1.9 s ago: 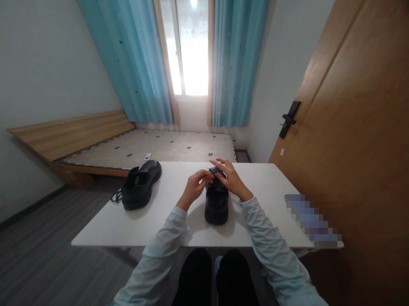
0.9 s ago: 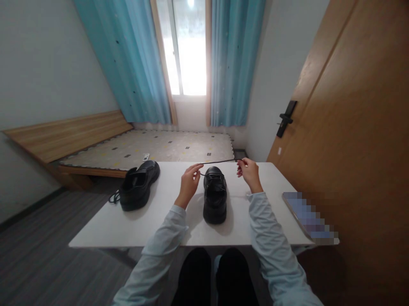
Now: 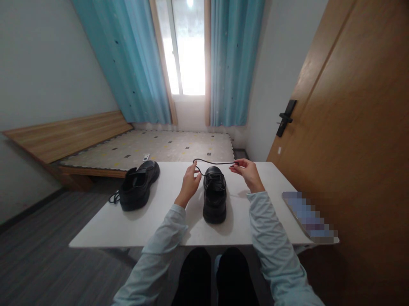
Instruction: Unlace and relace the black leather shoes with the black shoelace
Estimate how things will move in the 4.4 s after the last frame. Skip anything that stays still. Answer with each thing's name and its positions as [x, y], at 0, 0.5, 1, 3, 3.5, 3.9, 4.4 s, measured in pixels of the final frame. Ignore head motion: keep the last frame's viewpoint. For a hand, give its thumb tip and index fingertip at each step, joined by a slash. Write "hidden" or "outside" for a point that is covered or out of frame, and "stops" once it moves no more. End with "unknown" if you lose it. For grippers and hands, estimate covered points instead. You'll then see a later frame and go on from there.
black shoelace: [213, 163] [218, 170] [218, 173] stops
left hand: [200, 174]/[200, 162] [207, 174]/[210, 172] [212, 173]/[215, 173] unknown
right hand: [231, 164]/[235, 163] [224, 176]/[230, 174] [222, 179]/[225, 178] [222, 171]/[222, 169] [219, 174]/[219, 176] [221, 173]/[219, 178] [224, 174]/[219, 175]

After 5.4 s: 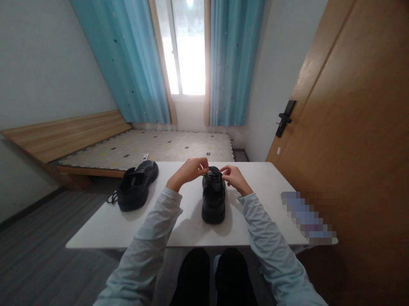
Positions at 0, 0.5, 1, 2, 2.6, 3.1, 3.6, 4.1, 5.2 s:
black shoelace: [215, 175] [213, 174] [213, 174] [210, 174] stops
left hand: [207, 169]/[206, 172] [200, 166]/[198, 167] [197, 168]/[194, 169] [181, 167]/[178, 168] [167, 164]/[164, 166] [196, 169]/[193, 170] [204, 175]/[200, 177] [206, 178]/[202, 181] [206, 175]/[203, 180]
right hand: [222, 178]/[219, 172] [218, 172]/[221, 174] [220, 168]/[222, 169] [221, 168]/[222, 168] [225, 172]/[224, 170] [213, 177]/[212, 178] stops

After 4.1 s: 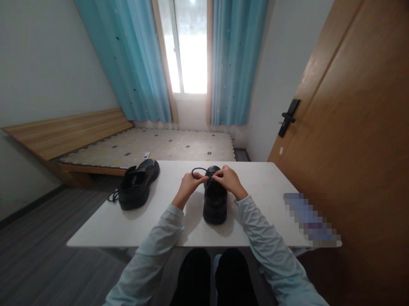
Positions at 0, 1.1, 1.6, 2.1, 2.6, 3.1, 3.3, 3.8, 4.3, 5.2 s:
black shoelace: [208, 173] [209, 174] [216, 174] [223, 173] [222, 175] [221, 175] [221, 175] [220, 176] [220, 177] [215, 182]
left hand: [209, 178]/[204, 181] [208, 175]/[205, 180] [208, 174]/[205, 176] [213, 177]/[211, 173] [217, 182]/[215, 177] [216, 183]/[217, 180] [217, 183]/[218, 181] [219, 184]/[220, 181] [219, 182]/[219, 181] [205, 189]/[203, 190]
right hand: [213, 176]/[212, 177] [215, 177]/[214, 178] [229, 169]/[232, 171] [247, 162]/[247, 165] [244, 162]/[245, 166] [228, 176]/[230, 174] [225, 179]/[228, 178] [223, 182]/[225, 181] [220, 186]/[222, 179] [220, 187]/[220, 179]

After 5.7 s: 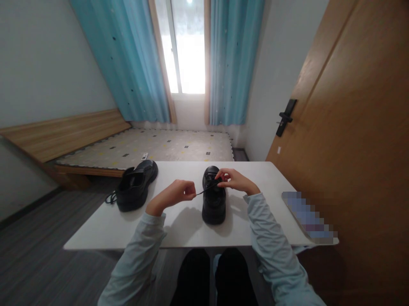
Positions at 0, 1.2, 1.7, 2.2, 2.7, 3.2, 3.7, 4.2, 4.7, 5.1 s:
left hand: [193, 195]/[193, 198] [210, 172]/[206, 175] [208, 173]/[206, 175] [203, 175]/[200, 178] [205, 173]/[205, 171] [210, 174]/[208, 176] [203, 173]/[201, 177] [207, 175]/[204, 178] [211, 175]/[209, 177] [206, 173]/[204, 177]
right hand: [217, 186]/[216, 180] [215, 174]/[218, 175] [220, 172]/[222, 174] [221, 175]/[224, 177] [220, 175]/[219, 174] [215, 176]/[219, 177] [222, 180]/[225, 180] [222, 181]/[221, 178] [211, 174]/[218, 176] [220, 176]/[223, 176]

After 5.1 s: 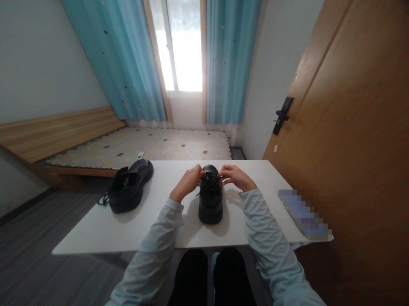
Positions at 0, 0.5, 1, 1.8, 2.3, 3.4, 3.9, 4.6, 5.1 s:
left hand: [204, 172]/[202, 176] [200, 174]/[197, 178] [202, 174]/[199, 177] [209, 176]/[208, 177] [200, 178]/[199, 180] [212, 178]/[211, 175] [209, 177]/[207, 177] [202, 178]/[201, 180] [209, 180]/[211, 177]

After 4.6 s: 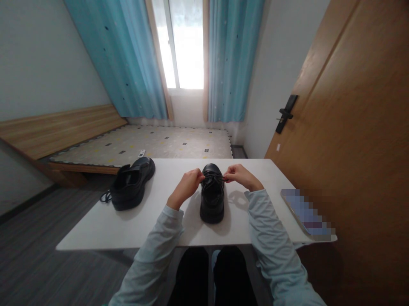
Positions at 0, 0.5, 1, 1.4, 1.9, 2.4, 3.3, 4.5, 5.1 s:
left hand: [203, 177]/[203, 179] [211, 179]/[213, 176] [214, 180]/[212, 183] [217, 181]/[215, 181] [211, 189]/[213, 190] [211, 172]/[211, 175] [209, 160]/[208, 162] [212, 166]/[216, 163] [215, 176]/[212, 168]
right hand: [222, 178]/[226, 178] [221, 177]/[225, 177] [219, 178]/[219, 172] [217, 186]/[214, 172] [217, 184]/[211, 172] [215, 183]/[211, 175] [217, 187]/[210, 184] [210, 175]/[209, 175] [212, 170]/[210, 168]

